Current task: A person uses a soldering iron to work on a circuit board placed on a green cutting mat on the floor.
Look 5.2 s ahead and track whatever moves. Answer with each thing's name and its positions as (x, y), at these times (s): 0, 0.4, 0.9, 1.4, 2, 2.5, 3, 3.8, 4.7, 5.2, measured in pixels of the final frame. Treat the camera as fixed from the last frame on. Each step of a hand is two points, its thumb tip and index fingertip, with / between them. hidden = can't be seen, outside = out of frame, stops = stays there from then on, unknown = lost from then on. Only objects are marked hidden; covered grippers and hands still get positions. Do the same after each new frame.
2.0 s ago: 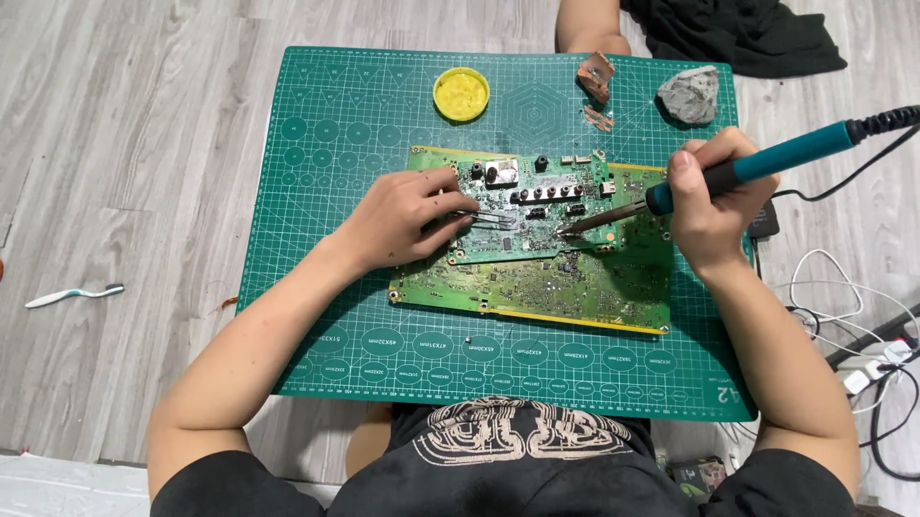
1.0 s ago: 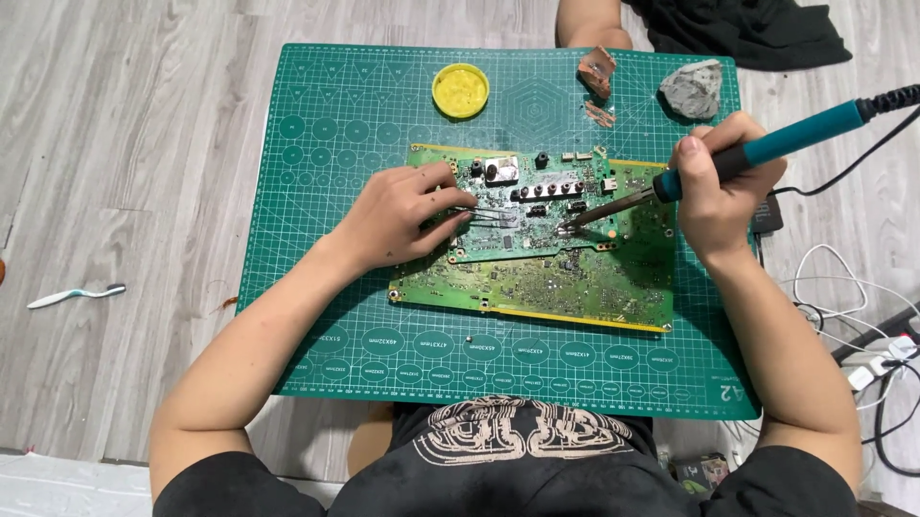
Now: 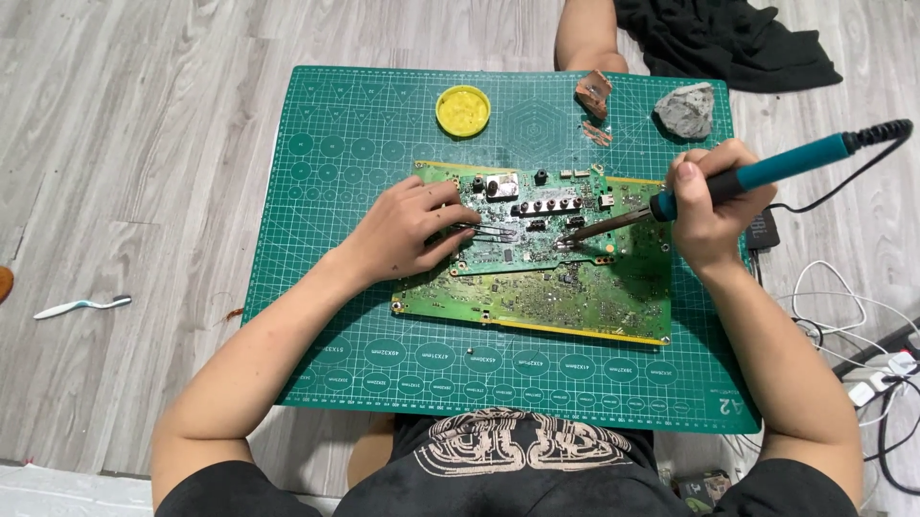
teal and black soldering iron: (723, 185) (721, 188) (741, 169) (691, 196) (696, 199) (707, 193) (706, 188) (700, 186) (699, 188) (728, 179)
metal tweezers: (486, 230) (486, 232) (486, 233) (487, 235) (487, 237) (486, 237) (487, 237) (487, 235) (487, 233) (476, 203)
left hand: (470, 228)/(472, 219) (469, 231)/(472, 225) (470, 235)/(474, 224) (459, 241)/(478, 227) (461, 240)/(481, 229) (464, 239)/(479, 230) (466, 239)/(479, 229) (469, 239)/(479, 229) (469, 238)/(480, 229) (460, 208)/(471, 194)
right hand: (684, 167)/(699, 186) (679, 170)/(699, 189) (708, 147)/(720, 167) (649, 178)/(669, 196) (653, 183)/(676, 202) (666, 180)/(686, 196) (665, 172)/(685, 191) (659, 172)/(679, 191) (658, 173)/(677, 191) (690, 158)/(705, 177)

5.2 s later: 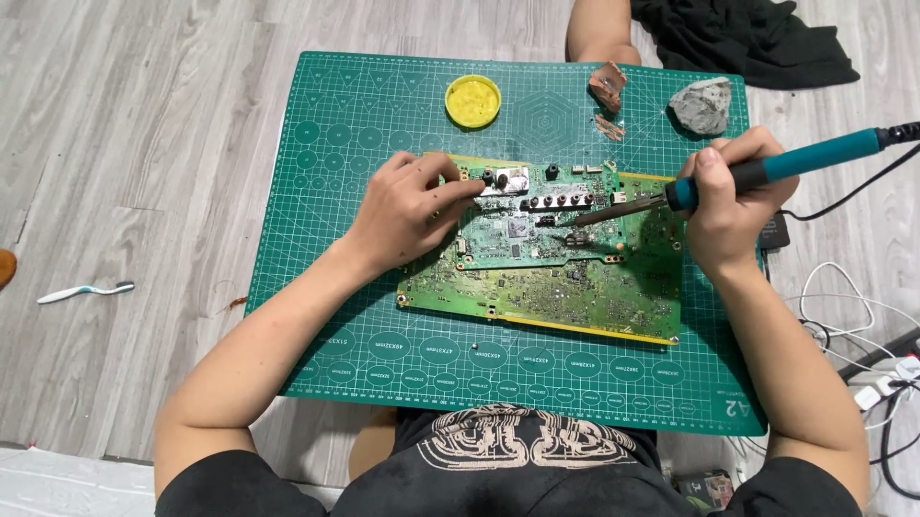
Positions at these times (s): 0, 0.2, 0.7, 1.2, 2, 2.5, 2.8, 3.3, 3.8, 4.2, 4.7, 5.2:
teal and black soldering iron: (746, 175) (739, 181) (735, 181) (731, 181) stops
metal tweezers: (484, 194) (476, 183) (461, 174) (456, 173) (460, 174) (462, 170) (462, 172) (465, 173) (468, 177) stops
left hand: (467, 199)/(479, 185) (457, 191)/(472, 174) (449, 177)/(450, 176) (445, 176)/(443, 175) (446, 180)/(451, 172) (445, 174)/(454, 160) (450, 184)/(456, 170) (448, 173)/(467, 159) (450, 179)/(466, 169) (446, 184)/(467, 171) (441, 179)/(465, 180) (441, 180)/(474, 184)
right hand: (707, 152)/(722, 172) (698, 162)/(714, 176) (694, 161)/(713, 176) (691, 162)/(709, 177) (684, 163)/(704, 179) (682, 160)/(698, 178) (688, 151)/(688, 184) (684, 153)/(686, 190) (685, 152)/(687, 189) stops

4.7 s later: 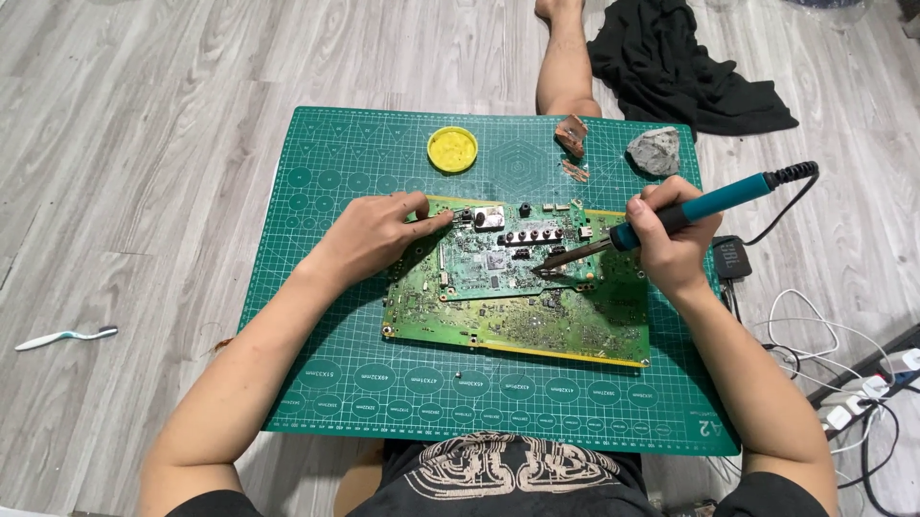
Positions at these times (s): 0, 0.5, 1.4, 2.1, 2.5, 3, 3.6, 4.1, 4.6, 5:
teal and black soldering iron: (673, 215) (673, 214) (675, 212) (676, 212) (675, 212) (675, 212) (675, 213) (678, 192) stops
left hand: (424, 219)/(446, 219) (424, 220)/(454, 223) (423, 214)/(439, 222) (432, 213)/(439, 212) (433, 214)/(439, 211) (431, 213)/(442, 212) (433, 209)/(434, 215) (422, 196)/(423, 205) stops
right hand: (637, 191)/(643, 223) (636, 188)/(642, 217) (638, 188)/(644, 218) (638, 187)/(646, 216) (638, 186)/(645, 216) (640, 187)/(644, 216) (639, 189)/(644, 216) (648, 172)/(647, 200) (640, 172)/(641, 198) (638, 174)/(639, 202)

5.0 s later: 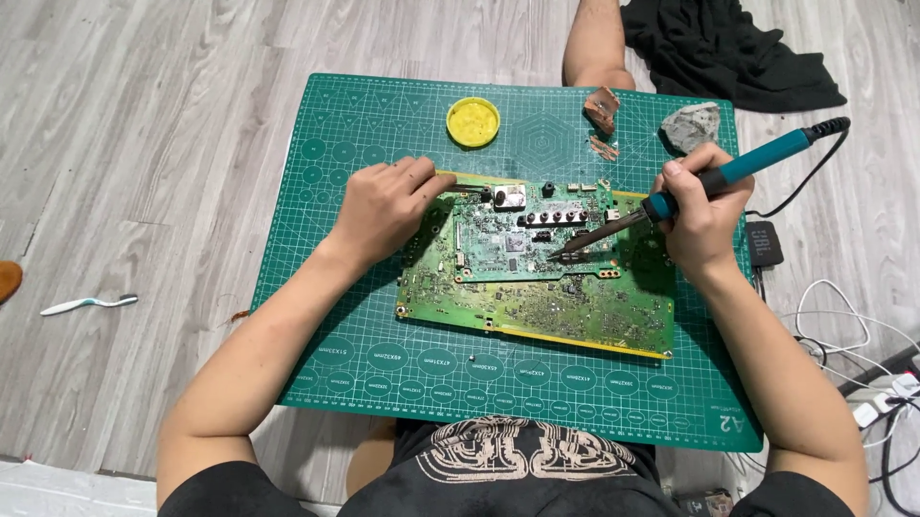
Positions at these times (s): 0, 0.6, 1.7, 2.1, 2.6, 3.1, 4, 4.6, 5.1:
teal and black soldering iron: (710, 181) (693, 191) (701, 211) (666, 245) (662, 252) (653, 268) stops
metal tweezers: (460, 188) (460, 188) (471, 198) (457, 207) (472, 227) (475, 227) (475, 224) stops
left hand: (442, 170)/(444, 183) (436, 183)/(454, 179) (457, 195)/(469, 191) (446, 203)/(454, 198) (451, 222)/(464, 217) (457, 221)/(457, 220) stops
right hand: (673, 158)/(672, 188) (657, 176)/(664, 192) (659, 198)/(665, 205) (607, 233)/(619, 236) (608, 239)/(619, 242) (596, 245)/(608, 256) (596, 239)/(609, 254) stops

